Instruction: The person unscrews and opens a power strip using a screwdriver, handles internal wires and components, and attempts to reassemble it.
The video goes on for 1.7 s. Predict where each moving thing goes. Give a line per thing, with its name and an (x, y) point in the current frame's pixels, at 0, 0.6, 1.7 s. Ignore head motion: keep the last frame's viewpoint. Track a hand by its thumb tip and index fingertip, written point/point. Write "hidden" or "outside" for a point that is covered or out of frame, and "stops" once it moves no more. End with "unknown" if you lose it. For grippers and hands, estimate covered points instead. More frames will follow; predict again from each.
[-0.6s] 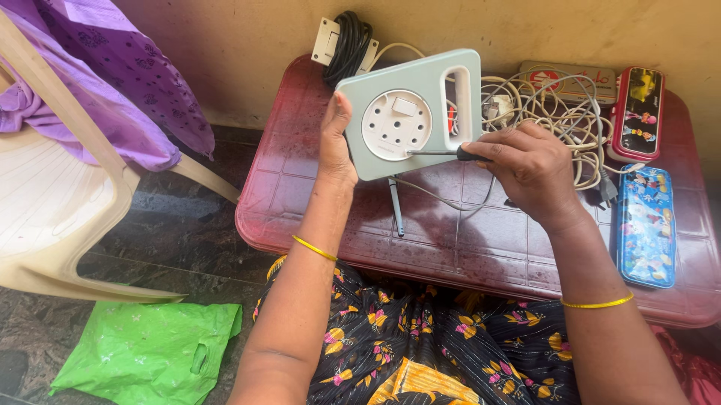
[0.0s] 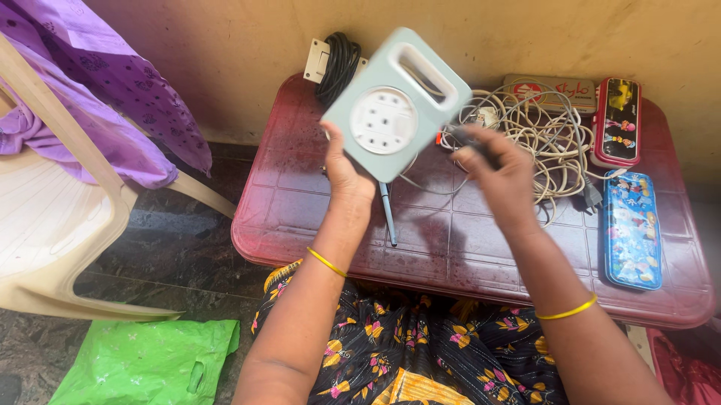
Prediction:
pale green extension reel power strip: (394, 106) (450, 112) (397, 88)
black-handled screwdriver: (465, 139) (511, 147) (423, 162)
left hand: (326, 121)/(353, 104) (396, 149)/(414, 135) (349, 127)/(366, 111)
right hand: (460, 155)/(464, 131) (488, 137)/(500, 133) (433, 184)/(426, 160)

